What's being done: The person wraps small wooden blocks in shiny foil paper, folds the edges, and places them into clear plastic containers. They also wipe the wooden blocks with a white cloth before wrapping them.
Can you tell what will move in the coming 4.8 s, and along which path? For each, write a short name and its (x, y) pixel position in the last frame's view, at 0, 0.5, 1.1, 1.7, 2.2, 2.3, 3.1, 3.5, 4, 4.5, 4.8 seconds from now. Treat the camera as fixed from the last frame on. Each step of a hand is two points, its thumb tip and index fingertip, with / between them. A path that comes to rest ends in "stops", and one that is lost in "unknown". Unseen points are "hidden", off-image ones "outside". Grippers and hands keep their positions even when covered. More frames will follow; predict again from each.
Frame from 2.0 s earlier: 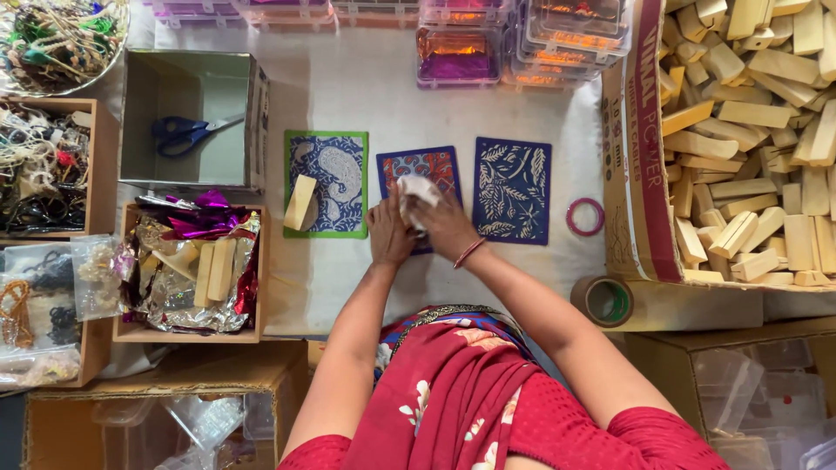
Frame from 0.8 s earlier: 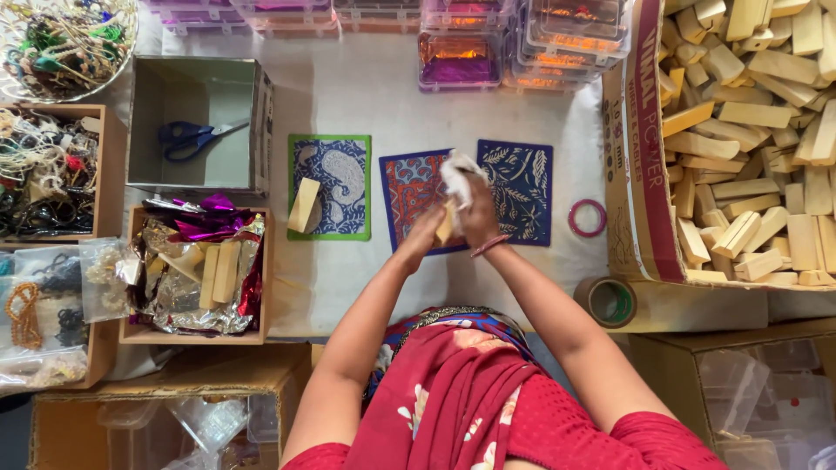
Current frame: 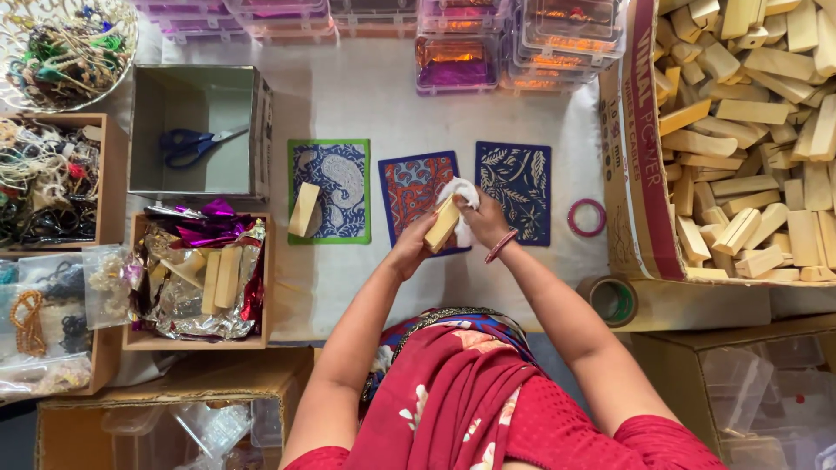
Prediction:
white cloth: (460, 198) (486, 164) (478, 177) (472, 179) (459, 158) (469, 152) (441, 227) (431, 211) (442, 199) (463, 177) (455, 184)
pair of wooden blocks: (443, 223) (448, 211) (451, 207) (440, 202) (457, 208) (453, 205) (435, 198) (438, 195) (443, 204) (449, 214) (447, 220)
left hand: (433, 215)/(446, 209) (437, 211)/(448, 200) (444, 205)/(448, 192) (436, 204)/(430, 185) (444, 206)/(458, 202) (440, 204)/(454, 195) (418, 196)/(431, 183) (419, 200)/(442, 194) (429, 204)/(447, 198) (440, 209)/(450, 196) (437, 207)/(446, 199)
right hand: (456, 197)/(457, 194) (471, 172)/(480, 157) (464, 191)/(475, 169) (469, 195)/(469, 187) (473, 174)/(471, 151) (487, 177)/(481, 156) (434, 234)/(440, 215) (421, 224)/(419, 200) (434, 209)/(426, 195) (460, 173)/(465, 163) (446, 196)/(447, 181)

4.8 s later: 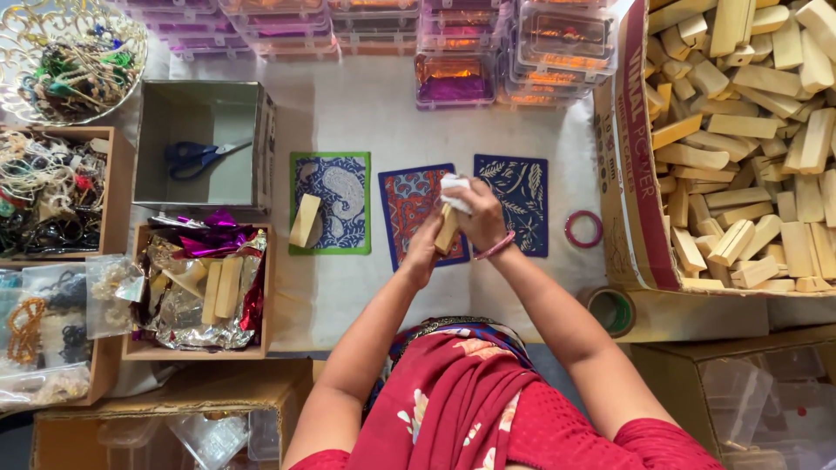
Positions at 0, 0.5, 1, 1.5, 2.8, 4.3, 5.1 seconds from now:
white cloth: (455, 191) (446, 202) (445, 209) (441, 236) (470, 173) (470, 272) (496, 184)
pair of wooden blocks: (447, 226) (435, 232) (429, 219) (423, 204) (448, 214) (448, 231) (495, 244)
left hand: (437, 214)/(446, 205) (429, 221)/(439, 214) (427, 214)/(445, 210) (416, 201)/(415, 184) (439, 209)/(440, 186) (441, 216)/(423, 196) (482, 247)/(485, 225)
right hand: (446, 202)/(446, 188) (444, 217)/(445, 201) (432, 231)/(433, 211) (434, 243)/(438, 219) (471, 177)/(465, 168) (457, 261)/(457, 240) (518, 190)/(512, 176)

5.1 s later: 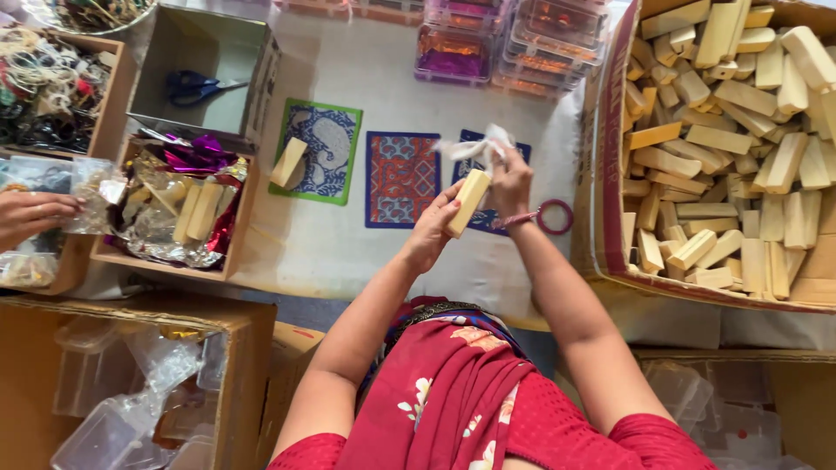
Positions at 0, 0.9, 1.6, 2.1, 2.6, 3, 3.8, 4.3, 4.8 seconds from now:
white cloth: (478, 145) (418, 156) (405, 161) (414, 151) (384, 164) (392, 163) (411, 150) (429, 156) (444, 143)
pair of wooden blocks: (468, 202) (392, 182) (390, 191) (399, 188) (415, 179) (407, 180) (400, 187) (411, 189) (434, 181)
left hand: (455, 201)/(462, 185) (399, 202)/(374, 158) (398, 209)/(376, 164) (400, 208)/(377, 166) (394, 210)/(373, 163) (398, 209)/(372, 163) (402, 207)/(377, 164) (411, 208)/(403, 173) (426, 186)/(430, 174)
right hand: (498, 153)/(494, 140) (418, 179)/(424, 163) (404, 198)/(403, 189) (419, 182)/(413, 165) (387, 198)/(380, 187) (395, 189)/(387, 182) (418, 179)/(410, 163) (437, 184)/(426, 166) (456, 172)/(450, 150)

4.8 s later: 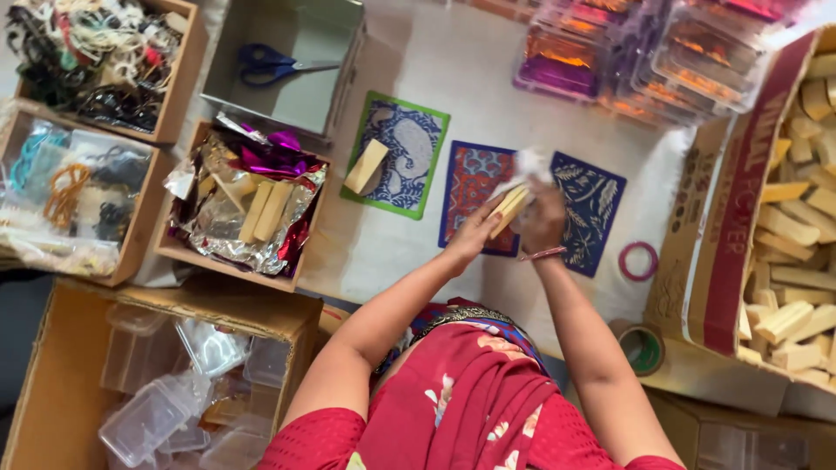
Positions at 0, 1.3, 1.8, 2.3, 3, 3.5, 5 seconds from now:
white cloth: (528, 172) (544, 178) stops
pair of wooden blocks: (507, 209) (453, 196) stops
wooden block: (255, 211) (253, 208) (351, 222) (229, 202) hidden hidden hidden
wooden block: (273, 210) (270, 208) (410, 202) hidden hidden hidden hidden
left hand: (497, 213)/(500, 198) (271, 217)/(244, 197) (358, 208)/(351, 189) (242, 217)/(219, 192) (255, 190)/(211, 179) (223, 182)/(188, 180) (294, 200)/(266, 191)
right hand: (533, 203)/(531, 179) (310, 221)/(290, 207) (420, 180)/(421, 161) (726, 201)/(726, 188) (291, 194)/(285, 172) (289, 180)/(298, 174) (297, 161)/(298, 155)

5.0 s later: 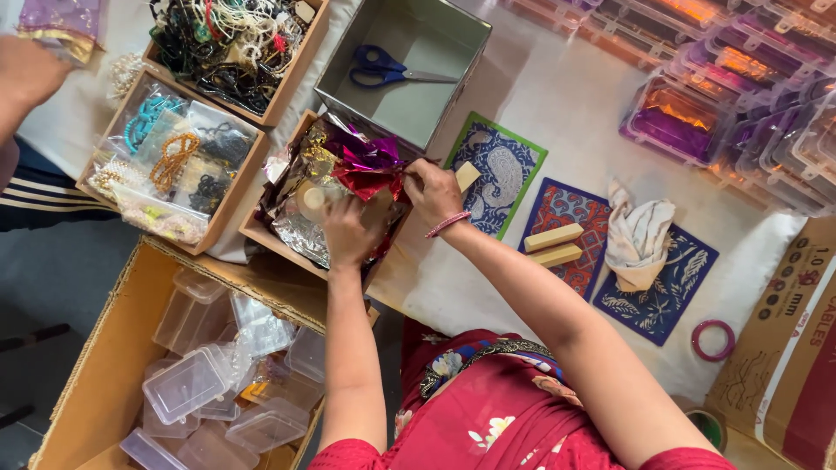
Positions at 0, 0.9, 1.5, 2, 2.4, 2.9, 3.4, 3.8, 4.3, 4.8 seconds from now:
pair of wooden blocks: (554, 245) (554, 245) (572, 278) (563, 264) (577, 267) (591, 279) hidden hidden hidden hidden
red and silver foil sheet: (370, 181) (502, 180) (543, 218) (576, 220) (584, 233) (585, 234) (580, 237) (583, 232) (575, 230) (575, 222)
crumpled red and silver foil: hidden (403, 183) (398, 205) stops
left hand: (387, 211)/(363, 197) (458, 218)/(433, 175) (504, 240)/(509, 201) (542, 282)/(547, 261) (554, 301)/(550, 282) (550, 275)/(567, 256) (561, 271)/(566, 258) (563, 250)/(554, 246) (560, 246)/(549, 246) (555, 248)/(557, 242)
right hand: (405, 177)/(407, 172) (558, 210)/(564, 213) (565, 295)/(581, 268) (560, 288)/(561, 259) (574, 282)/(587, 256) (568, 302)/(590, 274) (589, 279)/(597, 273) (593, 281)/(590, 267) (576, 275)/(573, 254) (569, 275)/(566, 248)

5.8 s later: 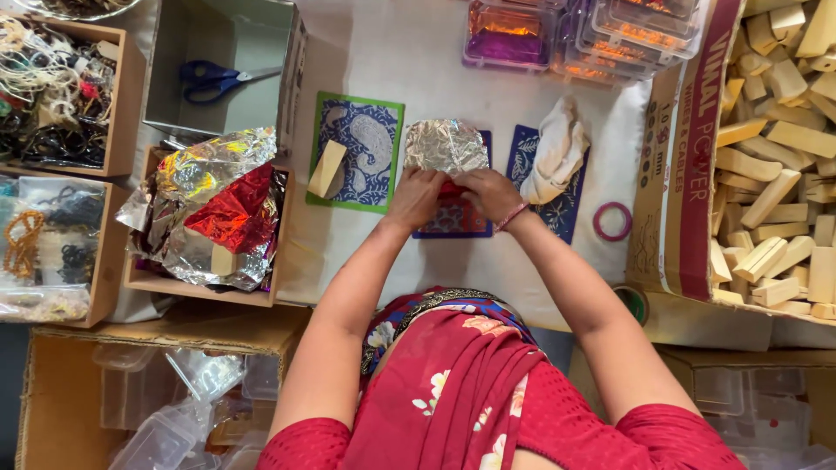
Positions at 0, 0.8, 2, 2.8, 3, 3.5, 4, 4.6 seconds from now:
red and silver foil sheet: (445, 157) (444, 163) (448, 162) (443, 163) (445, 174) (448, 182) (444, 184) (448, 192)
left hand: (436, 194)/(445, 180) (440, 199)/(438, 174) (442, 191)/(443, 172) (450, 195)/(447, 170) (450, 193)/(447, 169) (436, 182)/(438, 180) (428, 175)/(431, 159) (436, 194)/(446, 174)
right hand: (463, 195)/(454, 180) (464, 194)/(448, 173) (464, 196)/(456, 183) (451, 166)/(453, 145) (453, 173)/(449, 162) (460, 192)/(450, 173) (464, 193)/(453, 172) (463, 199)/(446, 179)

